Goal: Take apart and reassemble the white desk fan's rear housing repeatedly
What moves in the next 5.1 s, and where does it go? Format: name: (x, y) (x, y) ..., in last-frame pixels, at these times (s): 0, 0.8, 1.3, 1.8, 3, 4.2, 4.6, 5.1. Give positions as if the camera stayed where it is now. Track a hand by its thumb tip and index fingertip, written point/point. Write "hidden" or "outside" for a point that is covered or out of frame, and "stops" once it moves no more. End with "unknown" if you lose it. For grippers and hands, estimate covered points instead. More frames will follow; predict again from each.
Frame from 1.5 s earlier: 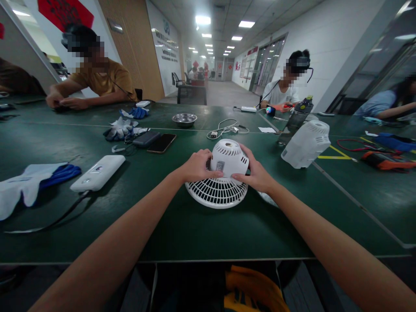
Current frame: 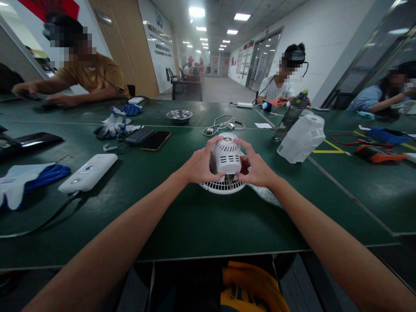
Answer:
white round fan grille with motor: (222, 180) (224, 178) (221, 170) (229, 147) (214, 155) stops
white vented motor cover: (226, 156) (229, 156) (235, 149) (239, 150) (265, 150) (265, 154) (292, 151) (294, 152)
white vented motor cover: (311, 129) (311, 129) (311, 129) (311, 129) (314, 127) (284, 120) (318, 118) (321, 121)
stack of white motor covers: (302, 140) (302, 140) (302, 140) (302, 140) (308, 137) (278, 134) (309, 132) (313, 134)
left hand: (222, 175)/(224, 138) (228, 179)/(224, 139) (207, 149)/(205, 148) (205, 144)/(207, 145) (202, 149)/(198, 150) stops
right hand: (236, 176)/(234, 142) (229, 174)/(234, 138) (236, 167)/(245, 136) (250, 148)/(236, 150) (279, 142)/(292, 130) (267, 144)/(286, 138) (295, 143)/(320, 135) (308, 138)/(336, 129)

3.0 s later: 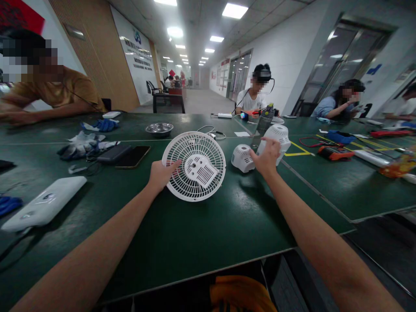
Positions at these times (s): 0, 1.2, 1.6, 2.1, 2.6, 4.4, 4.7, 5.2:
white round fan grille with motor: (194, 166) (195, 166) (194, 166) (195, 166) (195, 166) (192, 169) (190, 184) (192, 185)
white vented motor cover: (242, 158) (243, 161) (266, 156) (268, 158) (267, 159) hidden hidden hidden
white vented motor cover: (278, 136) (254, 130) (282, 127) (285, 130) (274, 128) hidden (218, 155) (220, 157)
stack of white motor covers: (274, 145) (249, 143) (275, 139) (278, 142) (272, 147) stops
right hand: (253, 150)/(263, 139) (243, 152)/(259, 145) (268, 149)/(286, 141) (277, 144)/(297, 135) (268, 144)/(291, 131) (214, 172)/(224, 163) (208, 186)/(213, 169) (222, 169)/(226, 149)

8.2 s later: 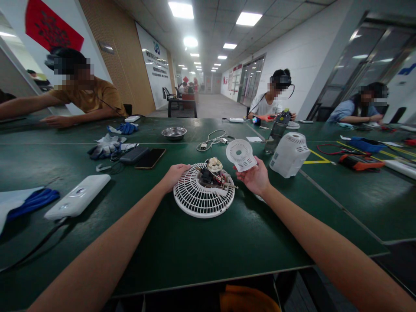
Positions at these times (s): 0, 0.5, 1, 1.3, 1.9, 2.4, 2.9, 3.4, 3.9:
white vented motor cover: (241, 155) (240, 155) (239, 156) (239, 156) (214, 164) (215, 169) stops
left hand: (192, 166)/(192, 168) (192, 166)/(192, 168) (192, 166)/(192, 168) (192, 166)/(192, 168) (193, 161)/(197, 163) (207, 185)/(205, 166) (208, 188)/(208, 168) (210, 186)/(208, 167) (208, 181)/(207, 163)
right hand: (254, 156)/(240, 158) (253, 156)/(239, 158) (252, 157)/(239, 159) (252, 157)/(239, 159) (222, 180)/(230, 154) (224, 181)/(225, 157) stops

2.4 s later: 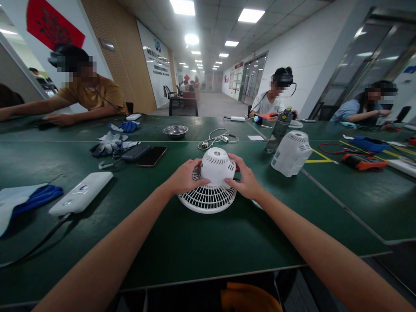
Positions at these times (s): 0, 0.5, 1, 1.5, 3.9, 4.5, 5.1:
white round fan grille with motor: (207, 191) (207, 191) (207, 191) (207, 191) (211, 185) (213, 181) (224, 158)
white vented motor cover: (217, 166) (217, 168) (218, 168) (216, 166) (221, 164) (221, 162) (233, 162)
left hand: (209, 183)/(207, 164) (210, 185)/(210, 166) (212, 183)/(210, 165) (210, 179)/(209, 161) (218, 179)/(211, 150) (196, 162)/(194, 159) (198, 159)/(199, 158)

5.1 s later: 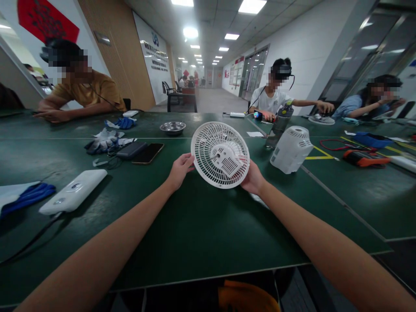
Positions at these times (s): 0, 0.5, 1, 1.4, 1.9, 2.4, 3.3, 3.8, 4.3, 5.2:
white round fan grille with motor: (220, 155) (215, 164) (216, 166) (210, 163) stops
white vented motor cover: (230, 159) (240, 155) (249, 151) (254, 155) (255, 157) (255, 157) (265, 154) (278, 158) (279, 159) hidden
white vented motor cover: hidden hidden hidden hidden hidden hidden hidden hidden (295, 131) (246, 153)
stack of white motor covers: (291, 150) (291, 150) (291, 150) (291, 150) (291, 150) (282, 143) (277, 137) (290, 142) (289, 149) (289, 149)
left hand: (193, 156)/(195, 155) (201, 164)/(200, 161) (202, 165)/(199, 163) (197, 164)/(195, 161) stops
right hand: (241, 155)/(227, 158) (232, 162)/(225, 164) (245, 157)/(257, 145) (253, 163)/(260, 148) (290, 146)/(315, 132) (273, 157)/(292, 147) (270, 148)/(291, 138) (285, 147)/(308, 138) (290, 144)/(314, 131) (244, 164)/(254, 148)

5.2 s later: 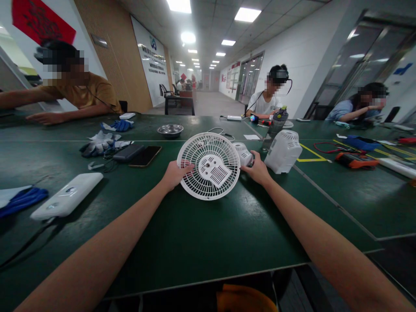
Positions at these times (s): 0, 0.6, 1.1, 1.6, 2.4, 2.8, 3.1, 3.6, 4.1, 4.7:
right hand: (241, 166)/(250, 151) (260, 158)/(261, 161) (257, 181)/(256, 178) (241, 161)/(255, 169) (240, 167)/(247, 147) (250, 164)/(260, 147) (244, 161)/(250, 149) (240, 170)/(241, 173) (234, 171)/(233, 164) (234, 172)/(235, 171)

